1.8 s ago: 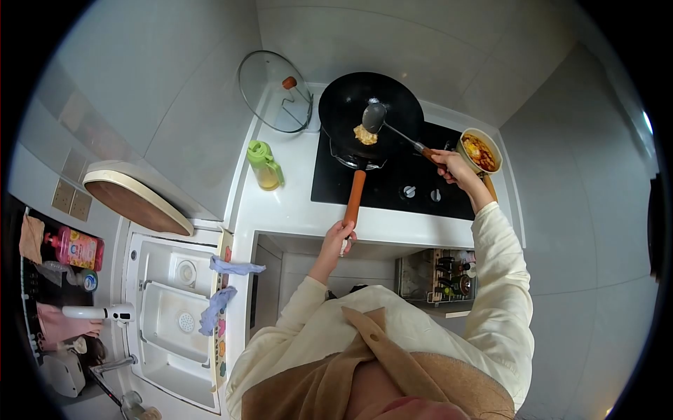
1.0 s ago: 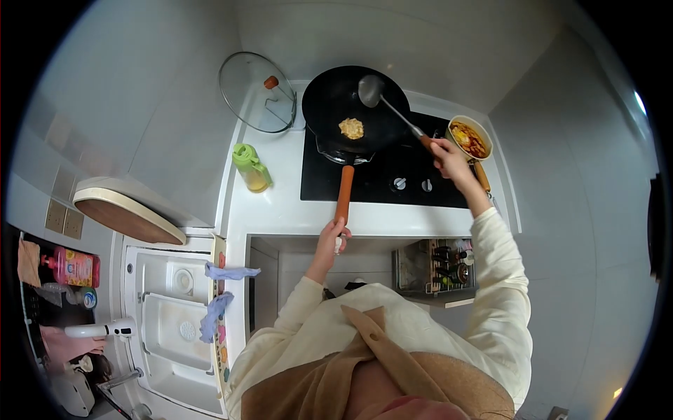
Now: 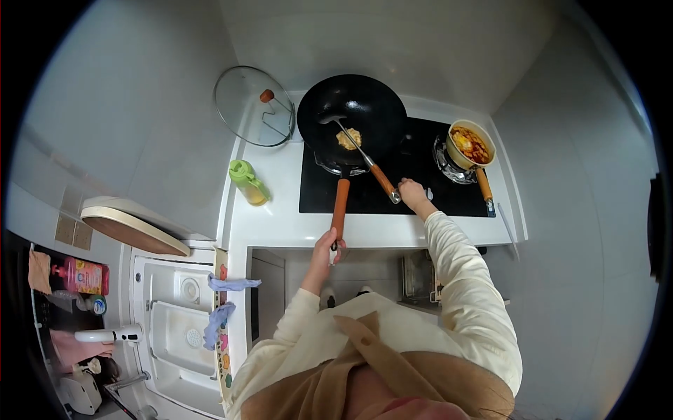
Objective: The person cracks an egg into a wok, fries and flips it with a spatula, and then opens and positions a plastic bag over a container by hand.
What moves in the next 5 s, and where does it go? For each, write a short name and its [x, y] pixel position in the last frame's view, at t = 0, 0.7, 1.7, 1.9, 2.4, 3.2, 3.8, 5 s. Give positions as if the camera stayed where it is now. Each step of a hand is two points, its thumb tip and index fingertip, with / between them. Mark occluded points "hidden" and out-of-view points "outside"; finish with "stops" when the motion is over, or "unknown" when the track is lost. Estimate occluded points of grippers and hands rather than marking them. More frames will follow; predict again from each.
metal spatula with wooden handle: [359, 149] [356, 147] [385, 135] [383, 137] [372, 146] [412, 125] [404, 134] [390, 142]
left hand: [332, 227]/[342, 237] [334, 227]/[343, 237] [334, 228]/[343, 237] [334, 227]/[342, 236] [349, 229]/[356, 237] stops
right hand: [400, 189]/[401, 189] [371, 197]/[386, 169] [415, 159]/[412, 161] [406, 163]/[406, 163] [396, 178]/[395, 164] [447, 109]/[452, 123] [435, 118]/[445, 130] [423, 127]/[433, 139]

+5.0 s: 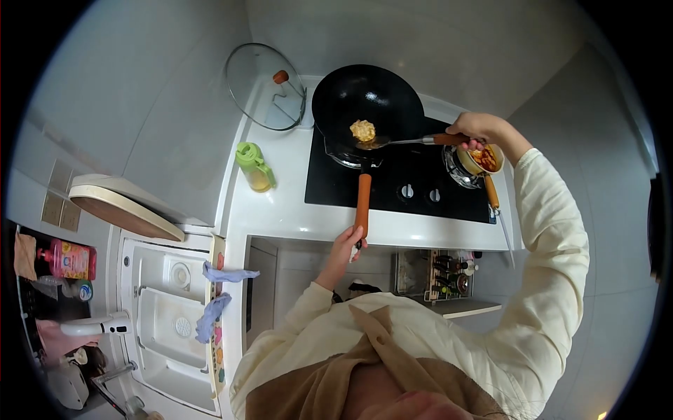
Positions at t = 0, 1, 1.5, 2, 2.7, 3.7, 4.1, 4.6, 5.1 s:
metal spatula with wooden handle: [415, 141] [428, 115] [429, 110] [431, 108] [415, 133] [391, 134] [374, 125] [371, 116] [394, 111]
right hand: [450, 130]/[458, 144] [449, 102]/[469, 106] [453, 96]/[466, 98] [444, 78]/[454, 80] [448, 117]/[461, 126] [410, 130]/[428, 127] [391, 122]/[400, 122] [399, 107]/[410, 108] [428, 134]/[428, 124]

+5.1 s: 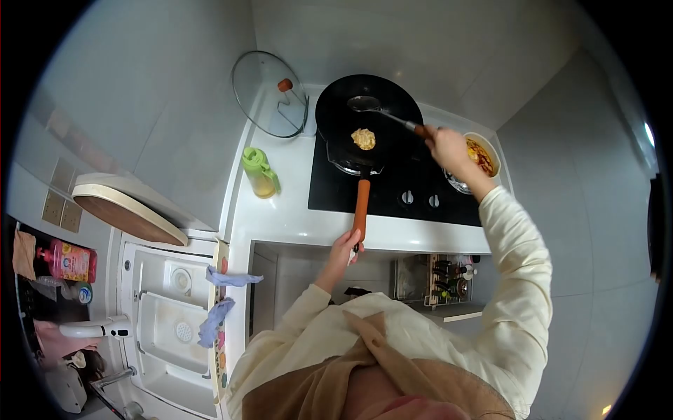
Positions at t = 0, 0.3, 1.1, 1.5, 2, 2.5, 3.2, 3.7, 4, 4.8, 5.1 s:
metal spatula with wooden handle: [395, 119] [389, 140] [389, 147] [389, 147] [389, 147] [389, 147] hidden hidden hidden hidden hidden
silver stove knob: [407, 197] [407, 197] [407, 197] [407, 197] [411, 202] [411, 246] hidden hidden hidden hidden hidden
crumpled white tissue: [352, 256] [363, 256] [332, 294] [362, 368] [352, 411] outside outside outside outside outside outside
white plastic drain basket: [177, 332] [177, 332] [177, 332] [177, 332] [177, 332] [177, 332] [173, 332] [172, 307] [179, 324] [186, 408] [186, 408]
left hand: [357, 230]/[364, 238] [358, 230]/[364, 239] [335, 250]/[344, 250] [335, 335]/[336, 328] [316, 357]/[317, 348] [313, 406]/[303, 400] outside outside outside outside outside
right hand: [428, 141]/[428, 132] [414, 172]/[415, 156] [431, 221]/[433, 211] [421, 215]/[426, 208] [407, 195]/[414, 201] [362, 302]/[369, 301] [179, 333]/[182, 320] [190, 304]/[190, 298] [186, 308]/[189, 305] outside outside

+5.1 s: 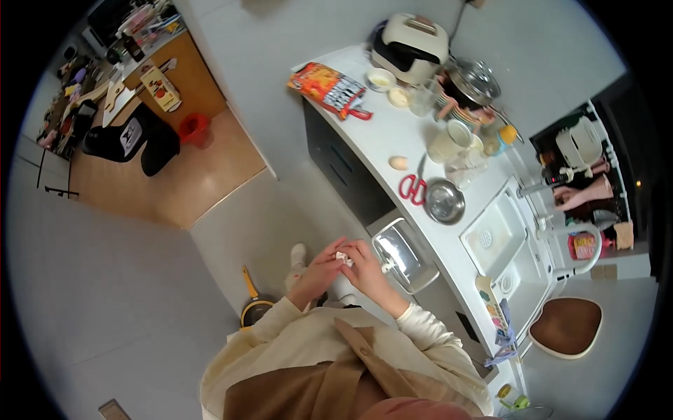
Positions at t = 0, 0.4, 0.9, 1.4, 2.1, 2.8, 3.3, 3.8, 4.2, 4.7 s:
crumpled white tissue: [343, 258] hidden hidden hidden hidden hidden hidden [383, 122] stops
clear plastic bag: hidden [169, 63] [169, 63] [169, 63] [171, 63] [169, 50] [153, 80] [153, 144] [200, 162] [250, 229]
left hand: [341, 260]/[345, 239] [191, 208]/[196, 198] [165, 153]/[169, 151] [177, 106]/[180, 108] [175, 64]/[176, 66] [174, 58]/[175, 60] [172, 82]/[173, 84] [175, 136]/[175, 143] [241, 131]/[232, 135] [342, 162]/[322, 167]
right hand: [343, 267]/[340, 253] [379, 130]/[380, 127] [375, 128]/[396, 123] [374, 117]/[392, 121] [224, 145]/[226, 151] [173, 57]/[178, 51] [159, 91]/[163, 92] [158, 180]/[156, 177] [201, 233]/[201, 236] [258, 263]/[251, 264]

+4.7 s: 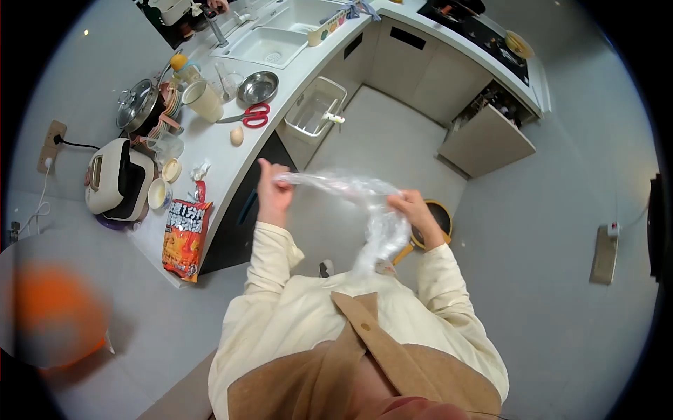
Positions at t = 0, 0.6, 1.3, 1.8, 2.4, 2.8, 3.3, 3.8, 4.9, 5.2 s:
clear plastic bag: [363, 205] [431, 111] [423, 71] [435, 79] [416, 72] [363, 108] [305, 138] [280, 112] [287, 63] [298, 60]
cleaver with white dotted handle: [323, 115] [323, 115] [323, 115] [323, 115] [323, 115] [323, 115] [312, 114] [328, 38] [233, 64] [233, 64]
left hand: [259, 158]/[270, 177] [426, 123]/[418, 105] [361, 66]/[357, 55] [391, 77]/[392, 85] [412, 93]/[407, 98] [306, 131]/[311, 132] [279, 173]/[284, 176] [265, 152]/[269, 152] [276, 107]/[279, 107] [284, 81]/[286, 84]
right hand: [387, 197]/[392, 207] [432, 107]/[430, 114] [452, 78]/[449, 90] [451, 74]/[450, 79] [413, 91]/[408, 96] [422, 127]/[414, 130] [323, 122]/[324, 115] [343, 48]/[339, 42] [250, 43]/[260, 45] [314, 89]/[300, 81]

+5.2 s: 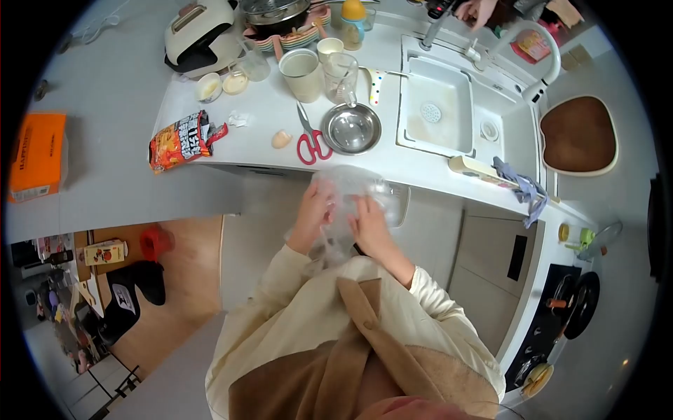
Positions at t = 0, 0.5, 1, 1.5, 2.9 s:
clear plastic bag: [345, 205] [378, 205] [383, 217] [368, 213] [364, 205]
left hand: [331, 185]/[335, 184] [314, 178]/[316, 171] [371, 223]/[373, 215] [311, 228]/[313, 215] [333, 185]/[324, 178]
right hand: [350, 216]/[354, 195] [417, 224]/[440, 199] [359, 204]/[355, 200] [355, 208]/[356, 204] [405, 201]/[412, 199]

